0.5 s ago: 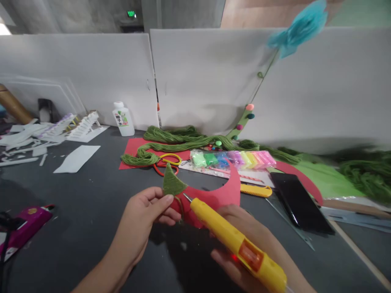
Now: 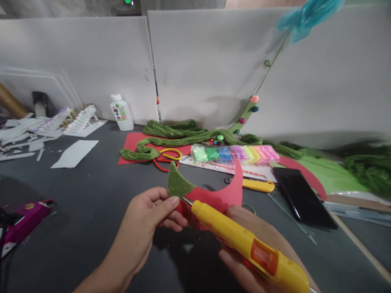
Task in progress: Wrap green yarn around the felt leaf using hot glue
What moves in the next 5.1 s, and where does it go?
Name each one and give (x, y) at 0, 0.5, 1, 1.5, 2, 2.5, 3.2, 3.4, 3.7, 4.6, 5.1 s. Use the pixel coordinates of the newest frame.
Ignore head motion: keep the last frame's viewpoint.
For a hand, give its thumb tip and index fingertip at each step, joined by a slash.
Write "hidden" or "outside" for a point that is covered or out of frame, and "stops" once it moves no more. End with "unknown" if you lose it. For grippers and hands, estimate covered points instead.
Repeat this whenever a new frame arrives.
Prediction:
red crescent felt leaf with green wrapped tip: (208, 199) (209, 200) (208, 201) (208, 200) (209, 199) (210, 200) (210, 200) (208, 197) (192, 180) (184, 178) (181, 196)
yellow hot glue gun: (243, 243) (243, 246) (244, 247) (244, 246) (243, 247) (244, 243) (244, 242) (244, 238) (250, 241) (188, 290) (188, 290)
loose strand of green yarn: (249, 208) (249, 208) (249, 208) (249, 208) (249, 208) (249, 208) (249, 208) (249, 208) (249, 208) (243, 224) (227, 221)
left hand: (182, 197)/(180, 204) (182, 198)/(181, 207) (184, 199)/(182, 207) (183, 199)/(181, 206) (183, 199)/(182, 206) (183, 198)/(180, 206) (182, 198)/(180, 206) (183, 198)/(180, 205) (165, 180)/(159, 185) (164, 182)/(159, 185) (151, 176)/(146, 176)
right hand: (221, 244)/(217, 249) (216, 247)/(218, 254) (218, 241)/(228, 255) (218, 242)/(228, 251) (215, 243)/(227, 251) (222, 238)/(231, 250) (218, 237)/(229, 249) (221, 233)/(230, 245) (222, 238)/(219, 231) (180, 220)/(185, 205) (242, 178)/(243, 184)

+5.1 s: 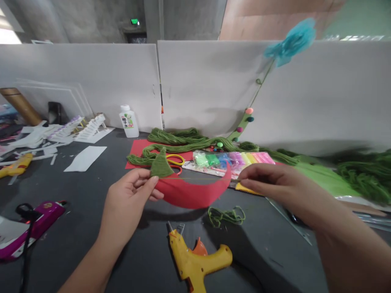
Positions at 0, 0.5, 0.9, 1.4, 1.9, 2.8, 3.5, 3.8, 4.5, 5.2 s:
red crescent felt leaf with green wrapped tip: (186, 195) (203, 224) (208, 238) (209, 234) (214, 244) (212, 245) (204, 249) (208, 250) (210, 194) (214, 162)
loose strand of green yarn: (226, 216) (224, 209) (219, 209) (198, 202) (202, 205) (204, 209) (203, 214) (203, 214) (237, 218) (278, 222)
left hand: (161, 176)/(157, 177) (178, 192)/(172, 194) (184, 200)/(179, 204) (181, 197)/(177, 201) (182, 201)/(178, 202) (186, 206)/(185, 213) (188, 211)/(195, 213) (186, 210)/(194, 209) (209, 193)/(202, 207) (194, 168)/(191, 177)
right hand: (238, 178)/(239, 184) (235, 185)/(229, 180) (203, 205)/(203, 197) (204, 203)/(202, 207) (209, 205)/(203, 209) (208, 208)/(206, 216) (208, 215)/(205, 224) (209, 216)/(206, 225) (221, 195)/(218, 205) (207, 210)/(196, 184)

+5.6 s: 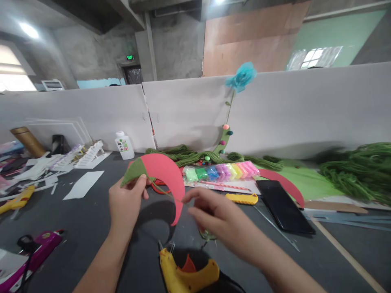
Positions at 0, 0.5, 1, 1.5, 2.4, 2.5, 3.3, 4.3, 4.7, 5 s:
red crescent felt leaf with green wrapped tip: (164, 169) (177, 197) (182, 201) (198, 244) (191, 223) (189, 223) (184, 223) (170, 212) (159, 202) (161, 204)
black smartphone: (283, 206) (283, 206) (283, 206) (283, 206) (283, 206) (283, 206) (283, 206) (283, 206) (283, 206) (275, 200)
loose strand of green yarn: (207, 234) (207, 231) (182, 223) (193, 215) (218, 233) (217, 232) (213, 232) (209, 232) (211, 233) (211, 233)
left hand: (147, 176)/(147, 181) (165, 201)/(164, 215) (172, 214)/(168, 223) (178, 229)/(178, 239) (175, 206)/(177, 205) (177, 206)/(177, 206) (175, 204)/(176, 211) (168, 195)/(166, 201) (154, 187)/(152, 191) (157, 189)/(155, 193)
right hand: (190, 209)/(185, 210) (184, 214)/(181, 205) (183, 221)/(183, 229) (193, 214)/(193, 220) (199, 195)/(202, 205) (197, 195)/(200, 206) (192, 199)/(193, 208) (192, 204)/(187, 202) (209, 195)/(207, 192) (272, 200)/(281, 196)

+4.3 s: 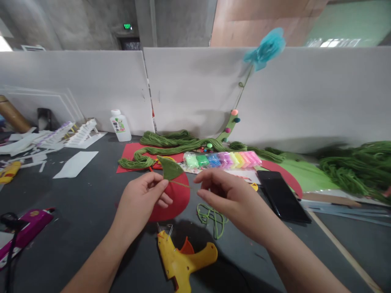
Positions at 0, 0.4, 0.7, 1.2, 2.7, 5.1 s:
red crescent felt leaf with green wrapped tip: (173, 197) (160, 185) (163, 188) (167, 188) (169, 193) hidden
black smartphone: (282, 196) (282, 196) (278, 190) (277, 188) (267, 185) (282, 176)
left hand: (171, 179)/(168, 185) (156, 170)/(153, 174) (159, 171)/(156, 176) (166, 174)/(160, 178) (164, 178)/(160, 179) unknown
right hand: (200, 190)/(194, 187) (215, 181)/(212, 178) (274, 190)/(284, 187) (279, 190)/(284, 186) (262, 208)/(253, 171) (291, 174)/(276, 170)

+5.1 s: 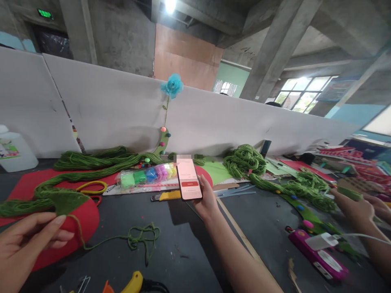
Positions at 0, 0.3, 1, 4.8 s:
red crescent felt leaf with green wrapped tip: hidden (55, 227) (37, 230) hidden
black smartphone: (189, 178) (187, 179) (147, 202) (195, 185)
right hand: (197, 174)/(190, 173) (192, 176)/(187, 173) (148, 192)/(138, 192) (194, 172)/(191, 171)

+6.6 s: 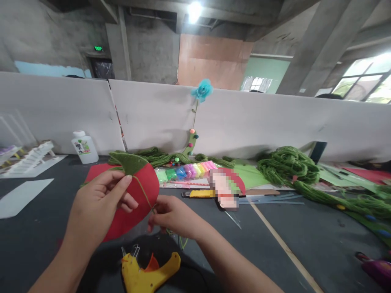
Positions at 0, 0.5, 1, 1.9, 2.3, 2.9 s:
red crescent felt leaf with green wrapped tip: (139, 195) (127, 224) (137, 232) (140, 236) (136, 234) (116, 220)
yellow hot glue gun: (144, 278) (144, 278) (144, 278) (144, 278) (144, 278) (133, 281)
loose strand of green yarn: (178, 235) (178, 224) (144, 212) (178, 226) (169, 220) (177, 226)
left hand: (133, 177)/(129, 181) (124, 194)/(123, 202) (136, 205)/(133, 212) (138, 207)/(134, 219) (137, 205)/(135, 216) (115, 193)/(113, 197)
right hand: (152, 222)/(140, 214) (171, 201)/(166, 204) (148, 207)/(149, 186) (155, 193)/(154, 198) (150, 205)/(148, 211) (148, 280)/(141, 272)

